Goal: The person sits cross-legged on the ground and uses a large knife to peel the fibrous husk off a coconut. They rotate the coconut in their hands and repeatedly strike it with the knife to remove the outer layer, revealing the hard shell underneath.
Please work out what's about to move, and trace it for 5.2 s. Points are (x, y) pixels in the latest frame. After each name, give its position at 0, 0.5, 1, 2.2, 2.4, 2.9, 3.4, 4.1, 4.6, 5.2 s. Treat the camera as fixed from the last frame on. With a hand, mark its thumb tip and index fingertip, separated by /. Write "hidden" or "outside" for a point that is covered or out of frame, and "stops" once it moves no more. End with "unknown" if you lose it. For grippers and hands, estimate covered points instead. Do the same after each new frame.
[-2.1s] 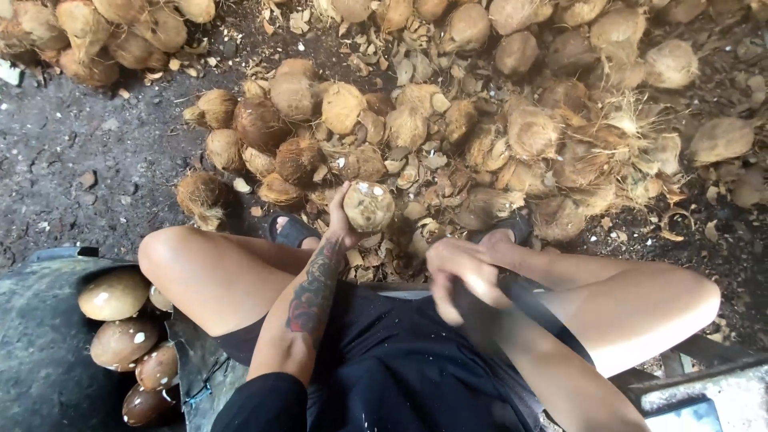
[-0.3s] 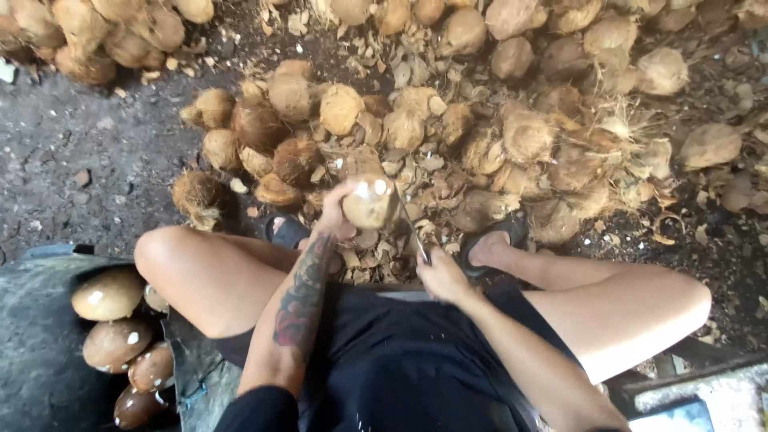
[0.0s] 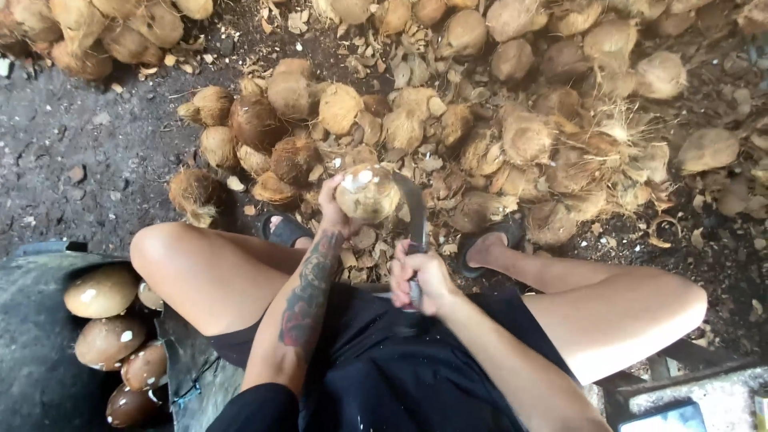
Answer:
partly shelled coconut: (367, 194) (360, 205) (361, 200) (359, 181) (356, 177) (360, 189) (358, 195) (361, 177) (370, 195) (369, 189)
large curved knife: (415, 228) (479, 306) (468, 254) (409, 224) (475, 207) (426, 229) (407, 227) (420, 219) (427, 257) (457, 200)
left hand: (340, 175)/(361, 168) (340, 183)/(358, 182) (347, 172)/(366, 178) (330, 169)/(359, 162) (326, 163)/(355, 159) (332, 166)/(358, 164) (334, 174)/(357, 170) (327, 164)/(356, 156) (360, 172)/(376, 175) (345, 170)/(369, 166)
right hand: (407, 273)/(410, 265) (412, 273)/(415, 258) (432, 262)/(428, 256) (389, 265)/(393, 257) (414, 291)/(427, 289) (420, 277)/(421, 275) (415, 268)/(416, 269) (416, 257)/(421, 271) (408, 260)/(414, 266) (414, 269)/(423, 267)

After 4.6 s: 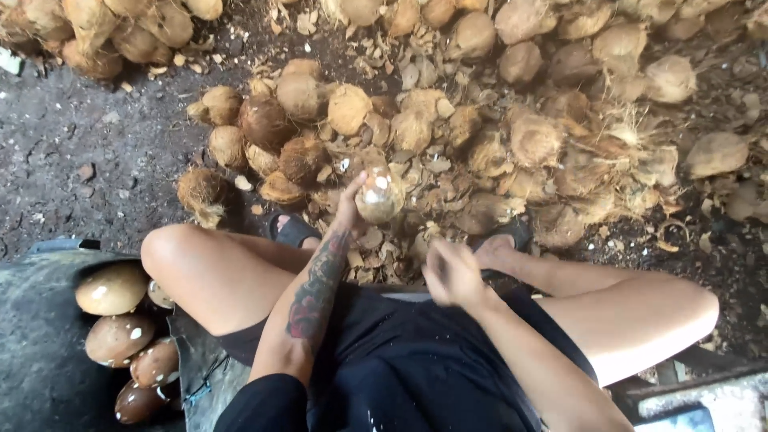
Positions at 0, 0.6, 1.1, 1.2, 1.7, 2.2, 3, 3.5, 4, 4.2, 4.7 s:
large curved knife: (438, 258) (471, 201) (415, 227) (409, 233) (505, 184) (453, 225) (522, 275) (441, 230) (423, 237) (412, 226) (424, 227)
left hand: (370, 173)/(386, 176) (356, 171)/(379, 167) (360, 175)/(377, 177) (366, 172)/(380, 173) (365, 177)/(387, 181) (364, 178)/(378, 177) (370, 181)/(386, 198) (356, 172)/(385, 177) (373, 179)/(381, 184) (371, 171)/(384, 177) (370, 171)/(382, 178)
right hand: (419, 261)/(425, 267) (427, 270)/(437, 267) (427, 269)/(430, 264) (426, 272)/(427, 262) (440, 247)/(451, 253) (446, 255)/(451, 266) (442, 274)/(451, 285) (423, 264)/(428, 258) (424, 261)/(427, 275) (427, 270)/(428, 266) (432, 264)/(436, 249)

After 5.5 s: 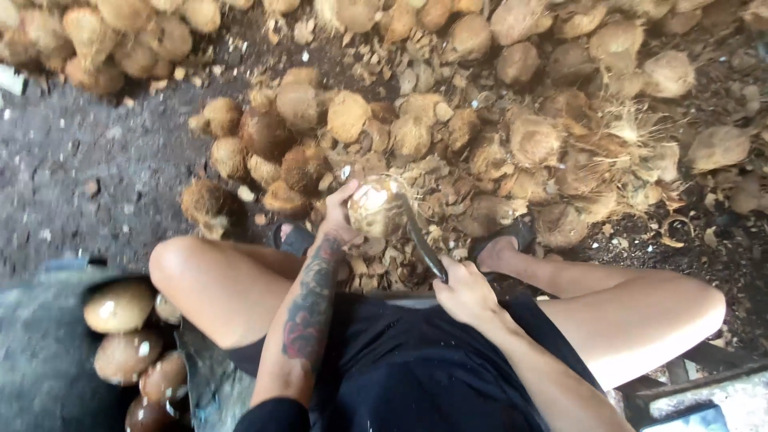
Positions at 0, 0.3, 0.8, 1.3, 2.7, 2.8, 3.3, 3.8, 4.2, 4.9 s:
partly shelled coconut: (378, 206) (390, 195) (383, 198) (394, 206) (372, 208) (376, 219) (377, 199) (374, 203) (380, 197) (372, 205)
large curved knife: (420, 238) (433, 217) (413, 221) (519, 316) (427, 251) (431, 262) (421, 234) (435, 258) (429, 243) (443, 282)
left hand: (364, 183)/(382, 185) (370, 175)/(391, 180) (388, 188)/(377, 178) (384, 196)/(386, 183) (359, 183)/(378, 188) (365, 186)/(382, 189) (348, 173)/(372, 170) (353, 181)/(375, 182) (361, 173)/(378, 171) (354, 186)/(374, 178)
right hand: (438, 282)/(435, 264) (414, 246)/(418, 257) (427, 265)/(432, 255) (442, 308)/(448, 311) (425, 267)/(427, 271) (427, 271)/(436, 293) (401, 272)/(407, 267) (432, 267)/(434, 275) (422, 276)/(427, 278) (433, 284)/(437, 290)

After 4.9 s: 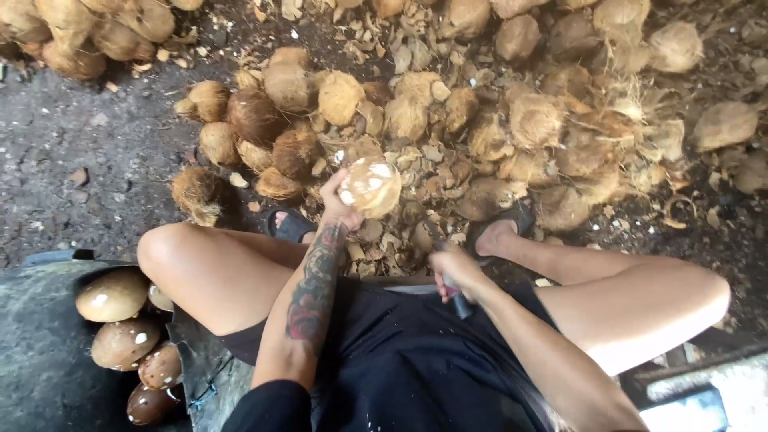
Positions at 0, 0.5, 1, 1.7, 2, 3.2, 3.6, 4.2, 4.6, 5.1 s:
partly shelled coconut: (370, 187) (374, 186) (374, 190) (372, 194) (378, 189) (368, 183) (373, 188) (375, 186) (376, 191) (386, 184)
large curved knife: (444, 264) (502, 286) (593, 260) (512, 288) (442, 223) (459, 238) (417, 224) (440, 248) (631, 295) (426, 231)
left hand: (350, 168)/(371, 159) (353, 162)/(372, 162) (358, 166)/(375, 167) (355, 169)/(373, 175) (355, 166)/(371, 163) (346, 160)/(368, 157) (354, 164)/(373, 166) (358, 152)/(378, 154) (363, 170)/(378, 173) (371, 163)/(389, 159)
right hand: (434, 267)/(439, 273) (433, 254)/(437, 256) (458, 263)/(464, 274) (417, 262)/(421, 259) (438, 275)/(446, 286) (446, 262)/(448, 266) (424, 264)/(433, 264) (434, 264)/(436, 268) (451, 262)/(456, 275) (427, 267)/(434, 284)

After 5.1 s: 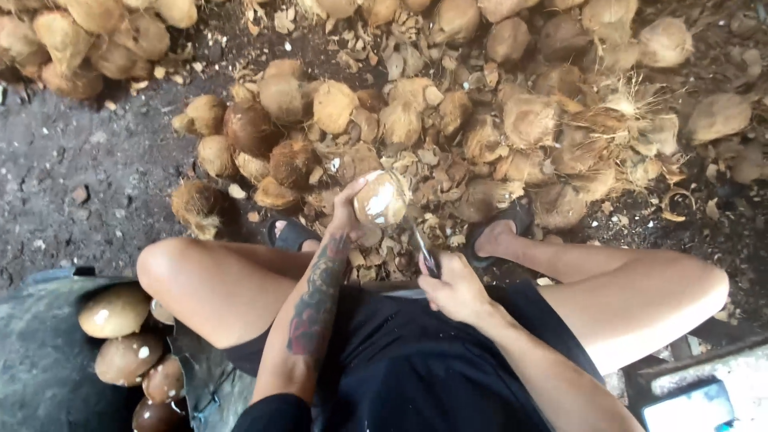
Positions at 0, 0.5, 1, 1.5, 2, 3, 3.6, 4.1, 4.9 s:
partly shelled coconut: (380, 199) (369, 203) (372, 206) (375, 222) (392, 226) (371, 204) (361, 180) (368, 218) (371, 232)
large curved knife: (421, 244) (442, 246) (414, 245) (583, 263) (454, 205) (507, 347) (425, 223) (529, 330) (529, 338)
left hand: (365, 179)/(382, 174) (344, 177)/(372, 170) (355, 187)/(369, 183) (362, 202)/(377, 206) (385, 204)/(400, 202) (350, 181)/(370, 183) (339, 157)/(365, 159) (353, 193)/(372, 196) (357, 210)/(376, 216)
right hand: (423, 280)/(431, 297) (441, 273)/(445, 291) (421, 272)/(425, 285) (450, 280)/(466, 291) (432, 272)/(437, 293) (424, 290)/(428, 288) (406, 282)/(420, 287) (438, 291)/(433, 273) (444, 310)/(460, 317)

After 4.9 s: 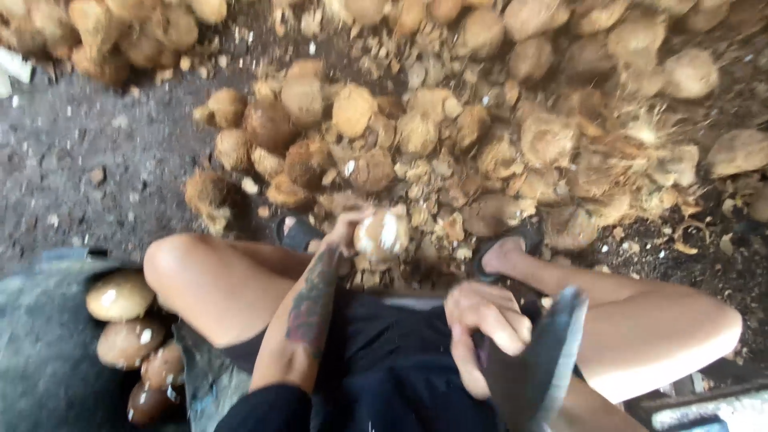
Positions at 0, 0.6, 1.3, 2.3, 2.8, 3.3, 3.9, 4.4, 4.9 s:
partly shelled coconut: (382, 234) (377, 219) (370, 205) (373, 212) (378, 217) (383, 215) (389, 211) (395, 210) (382, 203)
large curved knife: (540, 360) (450, 269) (396, 238) (405, 242) (419, 234) (410, 258) (434, 234) (425, 238) (414, 248)
left hand: (370, 211)/(387, 219) (368, 193)/(386, 194) (358, 185)/(375, 184) (360, 186)/(379, 189) (368, 191)/(386, 192) (371, 191)/(385, 195) (391, 190)/(389, 186) (395, 185)/(394, 187) (367, 176)/(389, 177)
right hand: (454, 322)/(470, 331) (439, 290)/(439, 287) (426, 283)/(419, 269) (425, 282)/(422, 263) (427, 273)/(429, 262) (438, 277)/(430, 260) (436, 272)/(436, 260) (442, 273)/(439, 256) (437, 280)/(430, 255)

